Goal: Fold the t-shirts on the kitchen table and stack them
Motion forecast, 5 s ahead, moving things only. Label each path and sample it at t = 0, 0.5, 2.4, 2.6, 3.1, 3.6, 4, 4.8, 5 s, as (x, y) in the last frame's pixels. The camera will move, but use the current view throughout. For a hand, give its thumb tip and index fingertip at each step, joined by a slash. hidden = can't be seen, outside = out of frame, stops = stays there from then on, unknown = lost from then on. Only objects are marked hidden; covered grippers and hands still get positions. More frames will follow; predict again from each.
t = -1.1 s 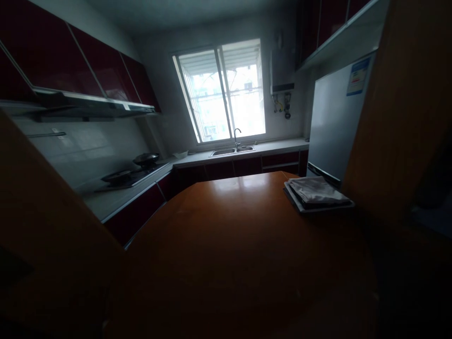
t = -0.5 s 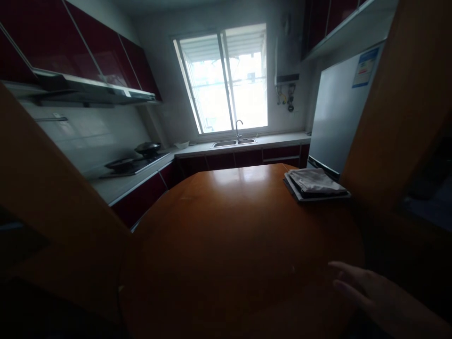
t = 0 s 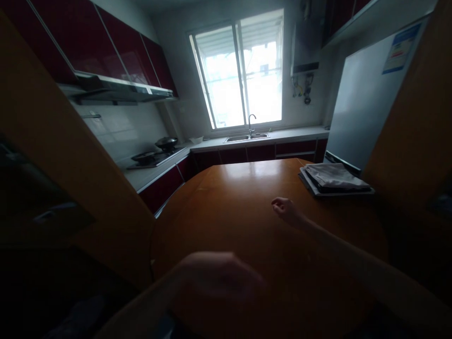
pale lilac-white t-shirt: (335, 176) (335, 176) (335, 176) (335, 176) (335, 176) (335, 176) (318, 174) (230, 235) (226, 226)

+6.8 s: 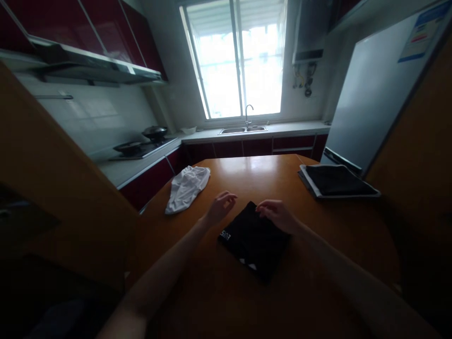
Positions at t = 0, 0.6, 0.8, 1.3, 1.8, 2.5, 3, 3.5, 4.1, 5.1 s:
black printed t-shirt: (254, 240) (221, 175) (204, 142) (191, 187) (191, 180) (191, 180) (191, 180) (191, 180) hidden hidden
plain black t-shirt: (338, 181) (338, 181) (338, 181) (338, 181) (338, 181) (247, 219) (236, 195) (190, 132) (191, 179) (191, 179)
left hand: (234, 203)/(237, 200) (206, 136)/(210, 141) (188, 111)/(195, 116) (184, 185)/(178, 184) (192, 187)/(189, 182) (244, 204)/(244, 192) (225, 163)/(225, 169) (179, 148)/(180, 142) (199, 195)/(196, 191) (217, 203)/(221, 200)
right hand: (260, 210)/(257, 212) (283, 199)/(281, 195) (284, 199)/(281, 196) (283, 200)/(279, 197) (316, 190)/(320, 184) (257, 220)/(255, 222) (291, 189)/(288, 191) (289, 196)/(287, 192) (283, 200)/(281, 198) (310, 185)/(312, 181)

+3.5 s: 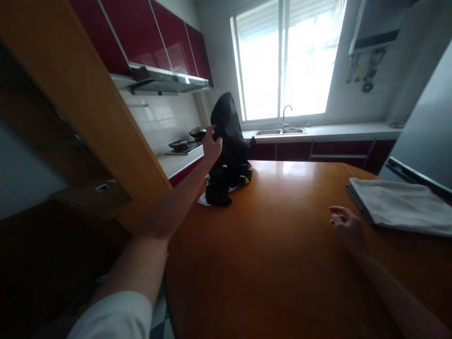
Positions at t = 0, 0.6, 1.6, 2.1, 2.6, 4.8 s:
plain black t-shirt: (230, 134) (203, 193) stops
white t-shirt: (399, 205) (399, 205) (399, 205) (417, 205) (302, 240) (209, 185)
left hand: (219, 148)/(219, 142) (230, 194)/(228, 189) (248, 205)/(251, 203) (236, 200)/(236, 194) (209, 191)/(204, 181) (228, 189)/(225, 184)
right hand: (334, 215)/(330, 209) (325, 218)/(321, 214) (367, 206)/(370, 201) (399, 208)/(395, 207) (294, 228)/(301, 241) (363, 213)/(363, 208)

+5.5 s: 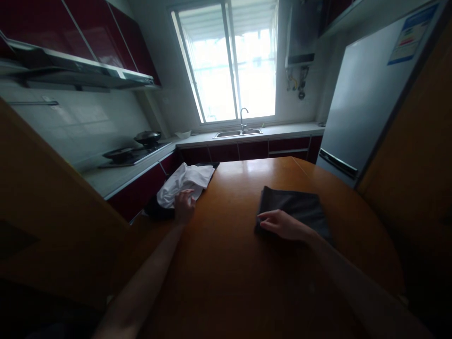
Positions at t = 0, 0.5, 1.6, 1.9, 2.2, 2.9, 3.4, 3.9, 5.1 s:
dark gray t-shirt: (293, 213) (274, 234) (204, 194) (189, 186) (189, 186) (189, 186) (189, 186) (189, 186) (207, 189)
left hand: (193, 197)/(195, 191) (249, 216)/(247, 209) unknown
right hand: (265, 224)/(262, 223) (300, 193)/(297, 194) (296, 199)/(294, 196) (277, 206)/(274, 202) (269, 212)/(268, 202) (264, 219)/(266, 206) (265, 219)/(266, 207) (266, 219)/(266, 207) (269, 216)/(267, 207)

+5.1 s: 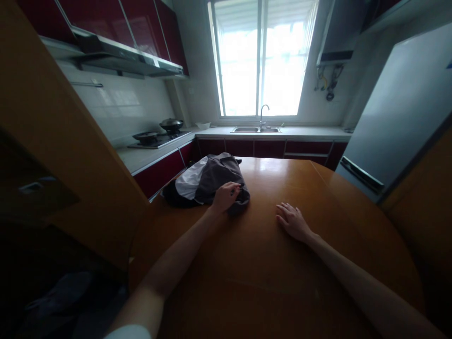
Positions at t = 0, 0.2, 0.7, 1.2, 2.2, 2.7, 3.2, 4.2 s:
white t-shirt: (189, 180) (189, 180) (189, 180) (189, 180) (211, 167) (204, 169) (205, 172) (202, 173)
dark gray t-shirt: (222, 179) (224, 182) (226, 181) (287, 190) (287, 186) (287, 186) (287, 186) (284, 188)
left hand: (237, 188)/(241, 186) (199, 183)/(202, 178) unknown
right hand: (279, 215)/(277, 206) (263, 213)/(260, 204) (250, 206)/(246, 201) (336, 198)/(330, 186) (298, 202)/(300, 196) (298, 203)/(300, 198) (298, 202)/(299, 198) (309, 192)/(308, 189)

